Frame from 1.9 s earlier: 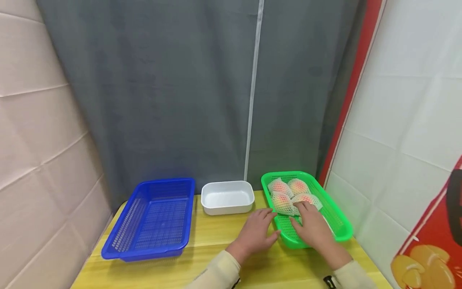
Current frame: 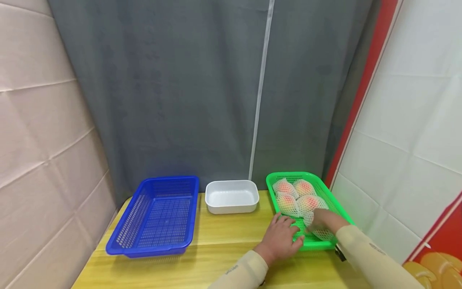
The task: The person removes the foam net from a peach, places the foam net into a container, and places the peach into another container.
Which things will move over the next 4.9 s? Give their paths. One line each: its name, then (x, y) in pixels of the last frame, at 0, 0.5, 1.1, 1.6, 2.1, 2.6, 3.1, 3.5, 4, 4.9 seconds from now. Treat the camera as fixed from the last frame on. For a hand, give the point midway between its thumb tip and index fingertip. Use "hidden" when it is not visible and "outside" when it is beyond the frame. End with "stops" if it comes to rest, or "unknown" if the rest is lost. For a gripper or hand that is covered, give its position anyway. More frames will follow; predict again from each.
peach: (322, 230) (321, 228) (319, 226) (315, 215) (309, 212) (294, 211) (267, 212) (247, 214) (241, 217) (237, 230)
white foam net: (321, 230) (319, 229) (318, 227) (313, 216) (308, 212) (294, 211) (266, 212) (246, 215) (239, 217) (235, 230)
left hand: (302, 236) (302, 236) (302, 236) (301, 237) (294, 229) (256, 221) (231, 217) (224, 215) stops
right hand: (312, 227) (313, 226) (313, 225) (313, 216) (307, 213) (291, 213) (263, 219) (246, 221) (240, 223) (235, 237)

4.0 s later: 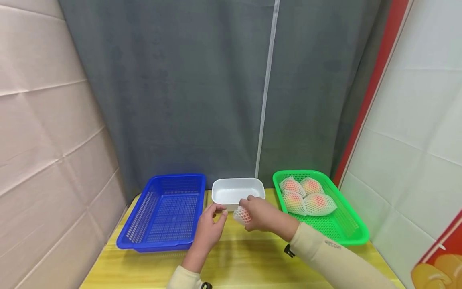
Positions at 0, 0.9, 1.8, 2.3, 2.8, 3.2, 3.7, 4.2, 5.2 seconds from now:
peach: (245, 215) (242, 227) (242, 228) (246, 226) (246, 226) (246, 226) (244, 226) (243, 226) (249, 210)
white foam net: (243, 215) (240, 228) (239, 229) (245, 226) (245, 226) (245, 226) (244, 226) (242, 226) (247, 210)
right hand: (245, 221) (240, 234) (237, 237) (242, 216) (250, 212) (252, 212) (244, 220) (241, 225) (246, 211)

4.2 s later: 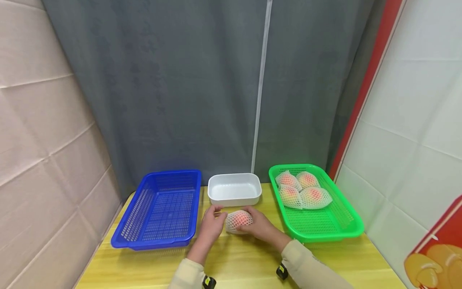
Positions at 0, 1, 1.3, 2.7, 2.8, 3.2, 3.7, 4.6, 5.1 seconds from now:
peach: (240, 222) (245, 207) (245, 209) (239, 214) (235, 214) (233, 216) (233, 216) stops
white foam net: (239, 222) (243, 207) (243, 209) (241, 214) (241, 213) (241, 214) (246, 215) (246, 192) (244, 181)
left hand: (224, 212) (221, 207) (231, 212) (235, 218) (234, 218) (234, 219) (235, 218) (233, 215) (232, 215)
right hand: (238, 221) (242, 207) (242, 211) (238, 215) (241, 215) (246, 215) (250, 217) (253, 189) (249, 180)

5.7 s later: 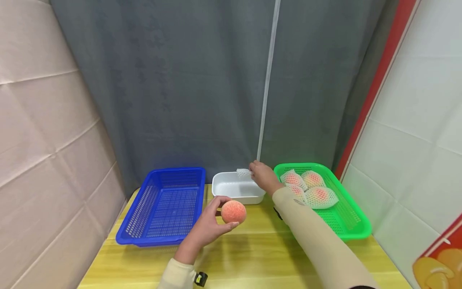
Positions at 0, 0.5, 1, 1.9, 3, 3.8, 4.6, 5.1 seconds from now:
peach: (233, 212) (233, 212) (231, 212) (232, 211) (230, 211) (228, 212) (207, 209) (191, 196)
white foam net: (245, 175) (243, 177) (243, 185) stops
left hand: (235, 215) (235, 213) (233, 213) (233, 214) (232, 213) (230, 214) (208, 212) (192, 199)
right hand: (251, 175) (249, 178) (248, 185) (246, 192) (245, 184) (246, 209) (246, 220) (247, 221)

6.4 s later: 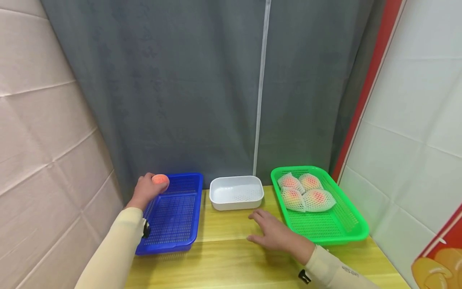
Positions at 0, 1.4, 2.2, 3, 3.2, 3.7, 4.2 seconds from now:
peach: (160, 182) (162, 191) (162, 194) (162, 198) (162, 206) stops
left hand: (158, 182) (158, 192) (159, 193) (158, 192) (158, 191) (175, 188) (203, 198)

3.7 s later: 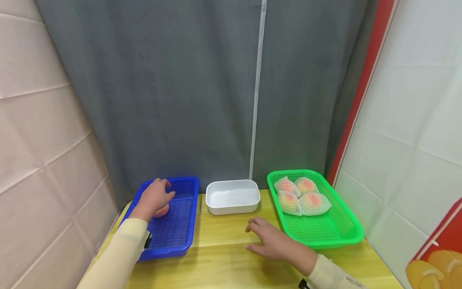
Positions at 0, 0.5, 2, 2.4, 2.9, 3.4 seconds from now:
left hand: (170, 191) (199, 202) (252, 229) (279, 232) (305, 233) (314, 234)
right hand: (246, 242) (247, 239) (265, 225) (280, 217) (288, 207) (294, 203)

